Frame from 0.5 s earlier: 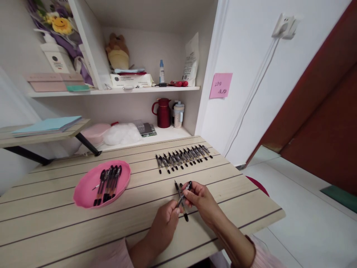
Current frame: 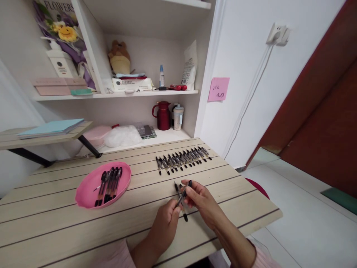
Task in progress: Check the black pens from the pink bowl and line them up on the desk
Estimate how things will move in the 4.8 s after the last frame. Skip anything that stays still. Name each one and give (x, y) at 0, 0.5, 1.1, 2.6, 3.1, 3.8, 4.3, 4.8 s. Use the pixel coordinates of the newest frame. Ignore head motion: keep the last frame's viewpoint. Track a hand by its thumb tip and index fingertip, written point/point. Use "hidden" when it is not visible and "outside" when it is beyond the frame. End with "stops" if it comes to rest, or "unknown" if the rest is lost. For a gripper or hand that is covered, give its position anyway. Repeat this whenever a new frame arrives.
black pen: (182, 204) (182, 204) (182, 204) (182, 204) (181, 203) (174, 218) (172, 217) (173, 214)
small silver pen tip: hidden hidden hidden (189, 202) (190, 197) (198, 187) (189, 190) (185, 194)
left hand: (181, 208)/(183, 214) (181, 210)/(184, 215) (181, 212)/(186, 211) (148, 191)/(149, 192) (177, 192)/(173, 194) (181, 205)/(180, 206) (180, 208)/(179, 208) (181, 208)/(178, 210)
right hand: (187, 188)/(183, 184) (188, 185)/(187, 185) (187, 186)/(187, 187) (195, 206)/(194, 208) (195, 202)/(189, 196) (199, 188)/(199, 184) (189, 191)/(188, 185) (186, 193)/(184, 193)

